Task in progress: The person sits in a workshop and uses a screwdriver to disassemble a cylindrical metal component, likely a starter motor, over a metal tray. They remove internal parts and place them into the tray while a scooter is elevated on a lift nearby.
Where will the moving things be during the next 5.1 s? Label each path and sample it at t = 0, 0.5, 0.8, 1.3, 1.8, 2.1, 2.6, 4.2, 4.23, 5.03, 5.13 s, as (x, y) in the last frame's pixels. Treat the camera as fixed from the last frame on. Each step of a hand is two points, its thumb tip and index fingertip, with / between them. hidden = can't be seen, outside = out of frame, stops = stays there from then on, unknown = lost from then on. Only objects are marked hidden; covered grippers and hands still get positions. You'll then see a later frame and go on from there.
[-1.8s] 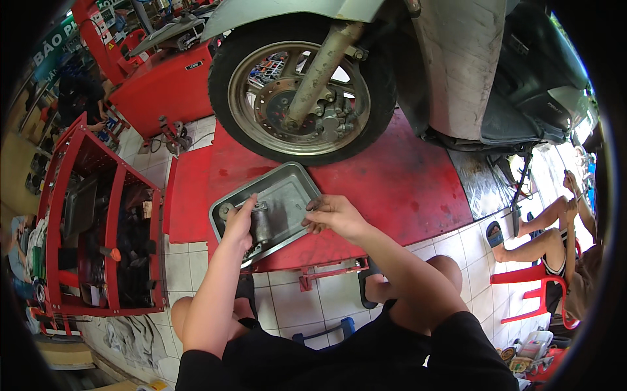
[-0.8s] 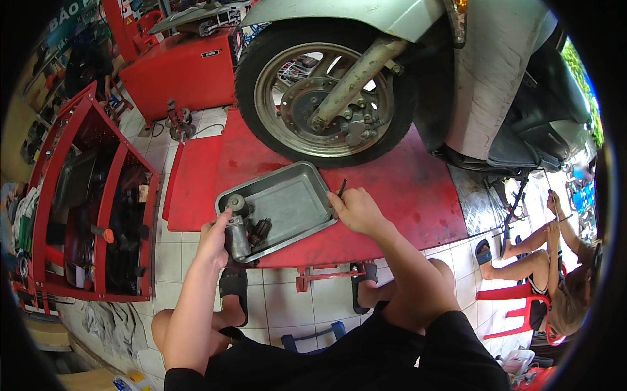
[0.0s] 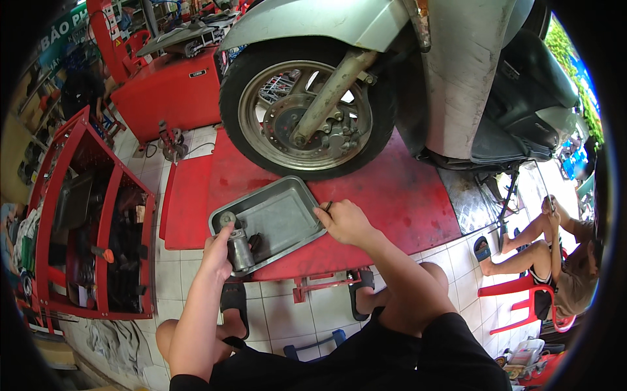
cylindrical metal starter motor: (240, 250) (242, 250) (241, 248) (249, 234) (260, 238) (260, 231) (258, 235) (304, 223) (303, 224) (298, 222) (298, 220)
long dark screwdriver: (326, 209) (323, 212) (324, 207) (310, 264) (298, 256) (280, 265) (280, 263) (321, 256) (320, 257) (318, 253) (317, 252)
left hand: (231, 222)/(238, 230) (232, 222)/(240, 230) (230, 220)/(242, 226) (223, 214)/(246, 215) (231, 213)/(261, 214) (233, 214)/(256, 212) (236, 216)/(252, 214) (304, 196)/(304, 201) (305, 197)/(304, 202) (298, 196)/(302, 200) (297, 195)/(301, 200)
right hand: (318, 212)/(324, 218) (314, 216)/(319, 221) (317, 215)/(311, 209) (297, 253)/(291, 245) (301, 262)/(286, 264) (298, 276)/(288, 287) (298, 275)/(289, 285) (319, 261)/(318, 262) (318, 264)/(318, 264) (311, 263)/(313, 251) (311, 261)/(309, 253)

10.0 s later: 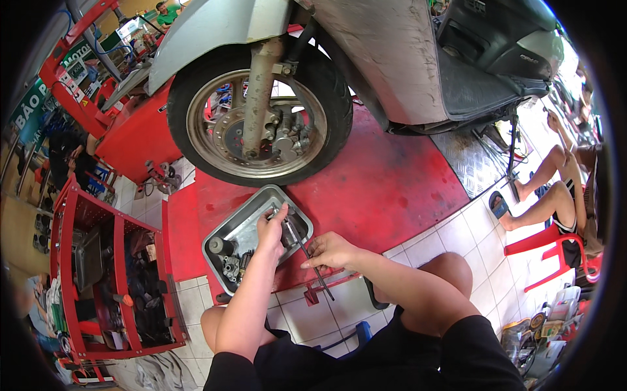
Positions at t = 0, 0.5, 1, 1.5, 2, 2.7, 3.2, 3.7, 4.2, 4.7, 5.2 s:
long dark screwdriver: (311, 260) (310, 256) (305, 255) (310, 266) (306, 259) (307, 258) (307, 259) (309, 262) (290, 257) (310, 259) (307, 215)
right hand: (304, 266)/(310, 255) (303, 260)/(309, 253) (299, 262)/(304, 255) (297, 261)/(300, 254) (299, 258)/(303, 252) (302, 260)/(303, 252) (302, 260)/(304, 251) (301, 264)/(307, 253) (294, 263)/(301, 260) (304, 261)/(303, 257) (298, 231)/(307, 228)

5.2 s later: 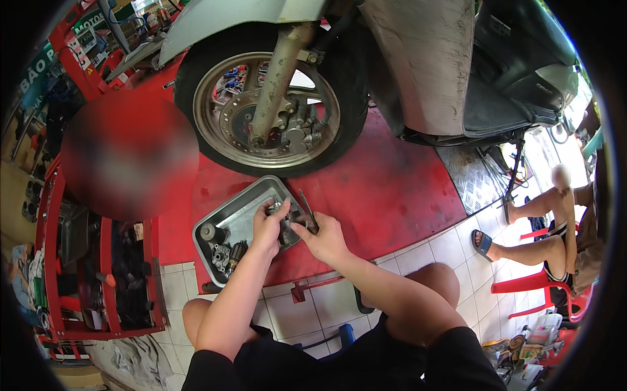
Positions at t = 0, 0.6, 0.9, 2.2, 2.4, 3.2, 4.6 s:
cylindrical metal starter motor: (287, 225) (271, 229) (261, 229) (232, 231) (229, 233) (212, 241) (240, 226)
long dark screwdriver: (308, 210) (289, 216) (279, 213) (321, 220) (322, 218) (318, 206) (279, 247)
left hand: (288, 200)/(278, 199) (264, 205)/(258, 205) (251, 204)/(245, 206) (213, 205)/(217, 209) (210, 209)/(214, 207) (191, 221)/(197, 216) (198, 220)/(240, 207)
right hand: (296, 226)/(305, 224) (272, 227)/(278, 223) (262, 227)/(269, 222) (305, 226)/(314, 220) (306, 225)/(314, 218) (308, 210)/(309, 208) (261, 231)/(254, 241)

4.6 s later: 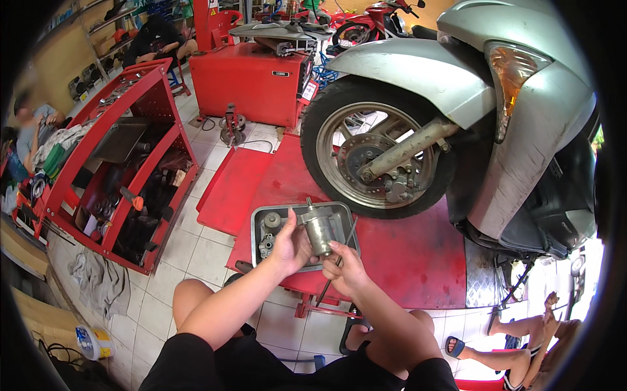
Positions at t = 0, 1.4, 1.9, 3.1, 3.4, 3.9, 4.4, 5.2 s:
cylindrical metal starter motor: (317, 231) (297, 236) (300, 237) (300, 244) (300, 246) (326, 245) stops
long dark screwdriver: (338, 262) (316, 262) (326, 261) (313, 272) (309, 274) (340, 283) stops
left hand: (286, 207)/(322, 216) (284, 204)/(298, 218) (288, 203)/(301, 214) (297, 208)/(304, 218) (305, 216)/(309, 226) (332, 214)/(334, 227) stops
right hand: (333, 243)/(318, 248) (321, 267)/(307, 280) (329, 264)/(319, 271) (303, 287)/(313, 287) (311, 287)/(306, 284) (337, 287)/(329, 279) (341, 283)/(332, 278) (336, 281)/(331, 276)

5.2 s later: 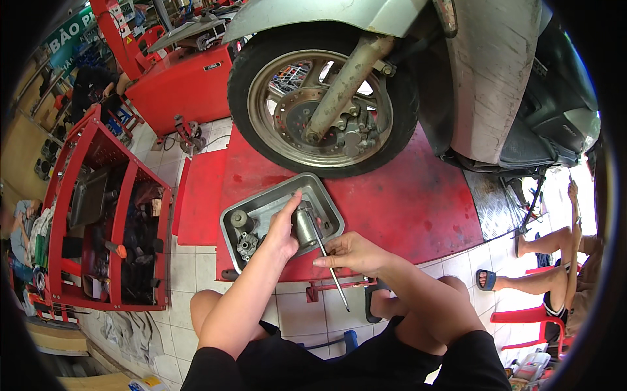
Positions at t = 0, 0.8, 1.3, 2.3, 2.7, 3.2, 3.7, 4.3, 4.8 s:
cylindrical metal starter motor: (305, 225) (302, 225) (299, 224) (302, 228) (302, 227) (298, 223) (282, 223) (304, 234) (310, 238)
long dark screwdriver: (327, 260) (320, 262) (321, 261) (326, 263) (326, 261) (336, 250) (358, 248) (366, 250) (370, 253)
left hand: (297, 190)/(308, 204) (293, 190)/(305, 204) (290, 190)/(304, 202) (292, 191)/(305, 203) (292, 191)/(304, 203) (284, 188)/(298, 195) (269, 193)/(281, 203) (303, 205)/(314, 218) (314, 209)/(322, 221)
right hand: (320, 264)/(316, 257) (316, 264)/(311, 259) (315, 262)/(311, 257) (319, 263)/(315, 255) (319, 267)/(317, 260) (318, 254)/(320, 253) (343, 249)/(358, 246) (347, 245)/(356, 250) (352, 247)/(364, 254)

